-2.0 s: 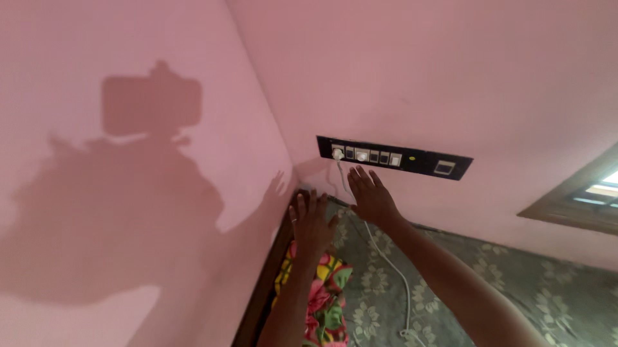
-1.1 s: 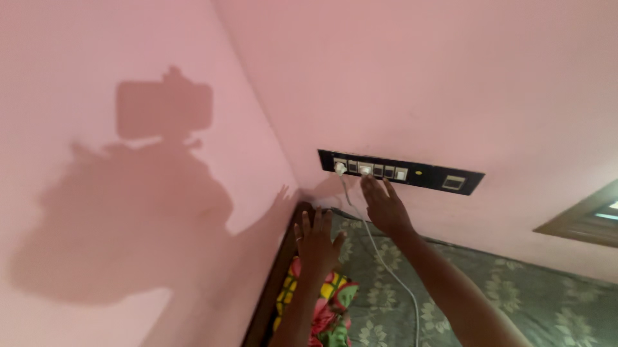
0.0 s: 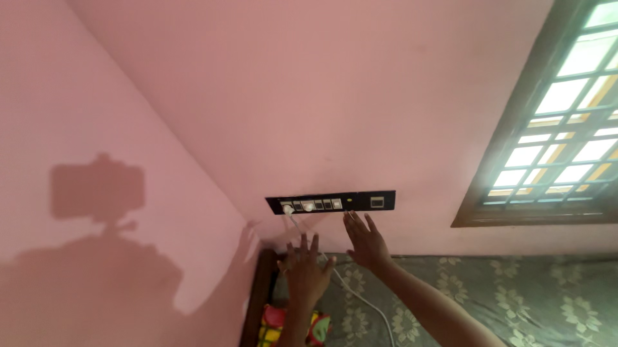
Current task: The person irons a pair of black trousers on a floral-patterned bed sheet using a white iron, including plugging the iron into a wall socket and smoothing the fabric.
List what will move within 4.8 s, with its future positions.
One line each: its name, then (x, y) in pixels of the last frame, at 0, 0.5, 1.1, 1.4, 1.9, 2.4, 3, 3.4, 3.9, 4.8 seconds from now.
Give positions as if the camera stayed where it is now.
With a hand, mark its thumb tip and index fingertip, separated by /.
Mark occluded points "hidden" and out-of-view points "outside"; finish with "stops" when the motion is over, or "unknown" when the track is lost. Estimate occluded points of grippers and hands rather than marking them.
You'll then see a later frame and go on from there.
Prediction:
left hand: (334, 259)/(314, 234) (359, 285)/(336, 255) outside outside outside outside outside outside outside outside
right hand: (349, 252)/(346, 218) (371, 294)/(374, 247) outside outside outside outside outside outside outside outside

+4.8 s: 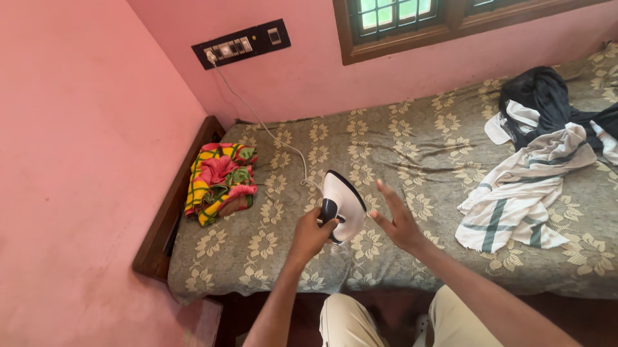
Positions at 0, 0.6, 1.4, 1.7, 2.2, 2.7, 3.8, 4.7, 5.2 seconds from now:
white iron with black handle: (342, 206) (340, 219) (298, 202) (296, 201) (295, 192) (299, 191) (299, 192) (301, 184) (310, 190)
left hand: (337, 220)/(330, 215) (331, 233)/(329, 226) (294, 211)/(289, 204) (294, 211)/(288, 206) (295, 209)/(283, 200) (303, 214)/(300, 202) (303, 209)/(293, 205) (300, 199)/(298, 198) (315, 201)/(315, 195)
right hand: (371, 216)/(376, 186) (367, 222)/(359, 204) (326, 220)/(328, 195) (321, 217)/(324, 192) (329, 215)/(330, 191) (340, 226)/(343, 204) (337, 224)/(339, 202) (357, 223)/(360, 202) (353, 224)/(355, 202)

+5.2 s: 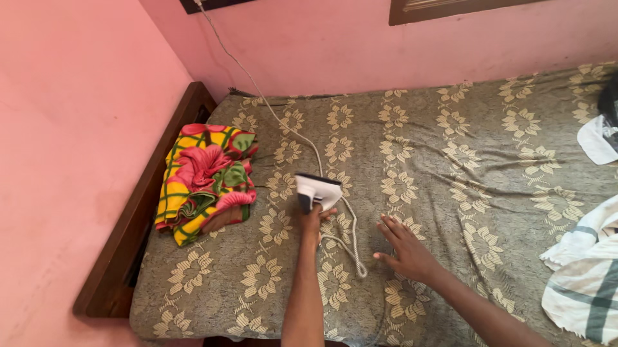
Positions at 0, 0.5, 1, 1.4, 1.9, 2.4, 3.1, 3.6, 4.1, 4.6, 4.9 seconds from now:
black trousers with white pocket lining: (608, 118) (608, 118) (608, 118) (608, 118) (608, 118) (608, 118) outside outside outside outside outside
white towel with green stripes: (584, 275) (584, 275) (584, 275) (584, 275) (584, 275) (584, 275) outside outside outside stops
left hand: (322, 208)/(323, 200) (326, 210)/(318, 202) (408, 236)/(395, 207) (556, 251)/(550, 217) outside outside outside outside outside (545, 161)/(538, 181) (530, 192)/(522, 195)
right hand: (375, 254)/(379, 222) (382, 254)/(386, 221) (429, 250)/(439, 215) (575, 263)/(606, 232) (606, 260)/outside outside outside outside outside (590, 193)/outside (576, 218)/(543, 214)

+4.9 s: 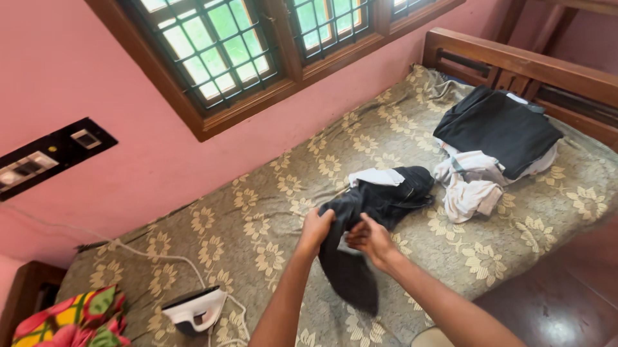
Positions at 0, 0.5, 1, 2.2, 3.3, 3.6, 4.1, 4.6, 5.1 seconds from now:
black trousers with white pocket lining: (367, 212) (331, 247) (317, 278) (342, 305) (339, 310) (347, 293) (353, 286) (337, 289) (356, 284)
left hand: (331, 214)/(331, 217) (278, 285)/(268, 290) (322, 281)/(301, 276) outside/(358, 320) (311, 313)/(306, 297) (338, 323)/(335, 316) (330, 298)/(320, 301) (300, 291)/(283, 285) (308, 306)/(306, 299)
right hand: (361, 215)/(350, 221) (361, 236)/(363, 238) (348, 255)/(336, 247) (345, 259)/(352, 241) (383, 200)/(381, 198) (394, 193)/(391, 190) (410, 186)/(413, 182) (405, 208)/(390, 205) (418, 199)/(406, 197)

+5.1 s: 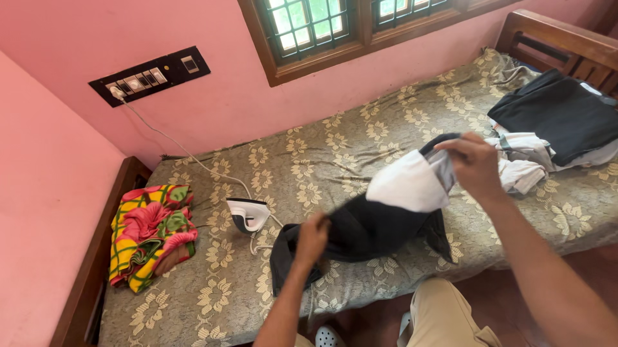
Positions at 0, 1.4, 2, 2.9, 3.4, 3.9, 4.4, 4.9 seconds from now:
black trousers with white pocket lining: (377, 220) (357, 189) (377, 182) (342, 231) (348, 220) (335, 215) (337, 218) (345, 237)
left hand: (332, 226)/(331, 222) (261, 166)/(263, 161) (282, 185)/(278, 181) (286, 217)/(277, 207) (253, 232)/(258, 221) (229, 234)/(227, 231) (222, 243)/(220, 241) (295, 254)/(291, 244)
right hand: (450, 150)/(439, 145) (473, 124)/(458, 109) (485, 79)/(478, 69) (332, 193)/(330, 184) (339, 184)/(333, 174) (354, 171)/(359, 163) (346, 164)/(340, 161) (354, 220)/(353, 207)

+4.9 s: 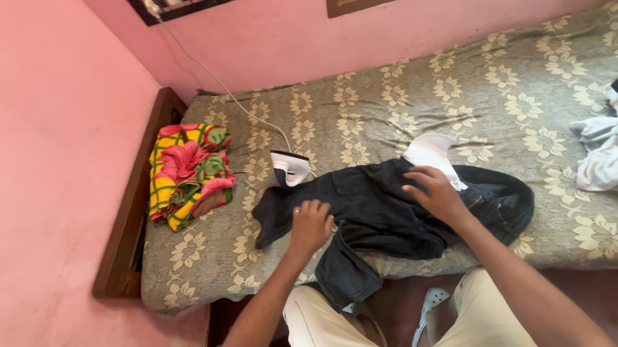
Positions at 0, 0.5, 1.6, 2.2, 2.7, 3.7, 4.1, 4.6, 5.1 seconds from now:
black trousers with white pocket lining: (391, 210) (398, 205) (424, 194) (417, 194) (418, 188) (420, 186) (413, 200) (418, 192) (412, 197)
left hand: (332, 218)/(328, 207) (399, 223)/(398, 205) (413, 146)/(414, 141) (435, 161)/(431, 152) (425, 204)/(425, 187) (405, 234)/(402, 212) (375, 240)/(382, 236) (324, 223)/(318, 217) (298, 238)/(302, 230)
right hand: (405, 193)/(406, 179) (477, 177)/(477, 173) (557, 134)/(550, 139) (456, 170)/(470, 173) (487, 159)/(492, 157) (454, 225)/(447, 205) (470, 230)/(466, 219) (410, 225)/(403, 224) (410, 225)/(401, 219)

